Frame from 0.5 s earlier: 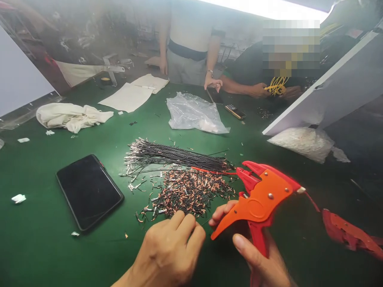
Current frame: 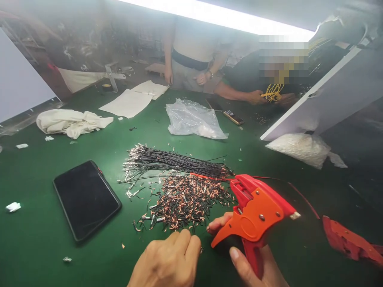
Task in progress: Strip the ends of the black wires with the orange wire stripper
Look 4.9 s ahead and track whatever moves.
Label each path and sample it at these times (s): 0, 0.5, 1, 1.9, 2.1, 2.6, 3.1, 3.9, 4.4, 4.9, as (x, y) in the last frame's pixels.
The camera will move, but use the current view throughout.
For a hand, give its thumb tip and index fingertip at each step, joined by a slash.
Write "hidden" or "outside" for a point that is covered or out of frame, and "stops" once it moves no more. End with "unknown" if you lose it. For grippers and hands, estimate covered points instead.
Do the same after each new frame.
orange wire stripper: (254, 217) (250, 200) (261, 195) (225, 197) (226, 195) (239, 187) (236, 192) (257, 205) (226, 211) (219, 210)
black wire with metal terminal: (123, 248) (123, 256) (125, 257) (122, 266) (121, 271) (203, 244) (121, 272) (122, 241) (138, 258) (140, 259)
left hand: (179, 244)/(190, 264) (180, 233)/(187, 251) (190, 236)/(193, 251) (190, 254)/(196, 273) (187, 254)/(195, 272) (188, 256)/(195, 275) (193, 240)/(196, 234) (185, 223)/(191, 218) (199, 249)/(206, 232) (200, 251)/(210, 230)
right hand: (230, 245)/(218, 230) (234, 227)/(226, 212) (236, 223)/(223, 215) (218, 218)/(212, 217) (215, 217)/(211, 215) (223, 211)/(216, 208) (226, 216)/(213, 206) (270, 236)/(268, 181) (227, 261)/(216, 214) outside/(200, 224)

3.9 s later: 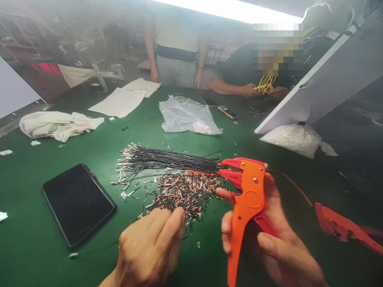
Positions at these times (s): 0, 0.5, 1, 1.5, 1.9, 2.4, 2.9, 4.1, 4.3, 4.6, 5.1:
orange wire stripper: (250, 198) (220, 206) (214, 205) (226, 217) (229, 220) (235, 218) (233, 217) (221, 216) (220, 216) (218, 215) (222, 214)
black wire with metal terminal: (113, 245) (132, 261) (134, 261) (117, 247) (122, 245) (126, 244) (126, 248) (128, 250) (127, 250) (127, 250) (100, 244)
left hand: (179, 221)/(185, 215) (195, 245)/(201, 228) (195, 248)/(205, 226) (179, 227)/(189, 218) (183, 228)/(192, 225) (177, 228)/(191, 226) (177, 230)/(192, 226) (186, 226)/(189, 240) (186, 227)/(187, 244) (183, 222)/(185, 239) (169, 209)/(175, 208)
right hand: (262, 227)/(260, 174) (221, 255)/(210, 210) (218, 281)/(195, 220) (244, 263)/(213, 243) (253, 275)/(222, 258) (258, 267)/(232, 255) (249, 252)/(235, 260) (238, 214)/(219, 258) (227, 222)/(220, 258) (224, 225)/(213, 254) (224, 250)/(202, 237)

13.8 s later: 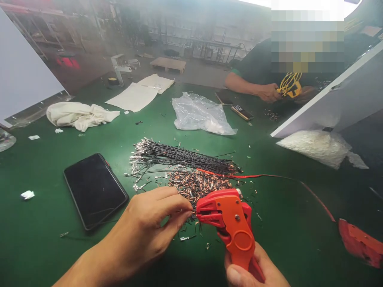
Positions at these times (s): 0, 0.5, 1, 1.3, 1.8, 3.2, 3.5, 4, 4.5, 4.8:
orange wire stripper: hidden hidden (260, 212) (257, 210) (252, 208) (262, 204) (267, 205) (238, 213) (236, 210) (235, 211)
black wire with metal terminal: (101, 239) (93, 243) (101, 238) (129, 237) (132, 249) (135, 241) (125, 241) (120, 235) (137, 257) (137, 259)
left hand: (186, 209)/(191, 218) (181, 203)/(187, 211) (181, 207)/(188, 212) (197, 234)/(202, 240) (202, 241)/(204, 257) (201, 241)/(206, 240) (190, 227)/(202, 223) (184, 215)/(195, 206) (208, 248)/(213, 224) (215, 252)/(216, 233)

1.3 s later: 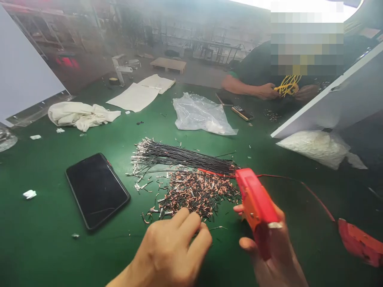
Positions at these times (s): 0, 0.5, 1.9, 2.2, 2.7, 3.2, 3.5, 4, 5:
orange wire stripper: (259, 209) (253, 208) (263, 204) (268, 204) (240, 212) (237, 210) (236, 210) (238, 212) (233, 225)
black wire with metal terminal: (132, 235) (135, 248) (138, 240) (128, 239) (124, 233) (140, 256) (140, 257) (134, 232) (127, 256)
left hand: (200, 232)/(204, 238) (204, 239)/(206, 255) (203, 239)/(208, 239) (193, 226)/(204, 221) (186, 214)/(197, 205) (210, 247)/(214, 223) (217, 250)/(218, 232) (187, 212)/(201, 209) (202, 235)/(208, 239)
right hand: (242, 230)/(256, 199) (227, 233)/(242, 200) (233, 230)/(227, 222) (257, 243)/(270, 210) (237, 253)/(224, 217) (223, 251)/(217, 207) (224, 249)/(215, 211) (260, 256)/(227, 224) (220, 266)/(208, 248)

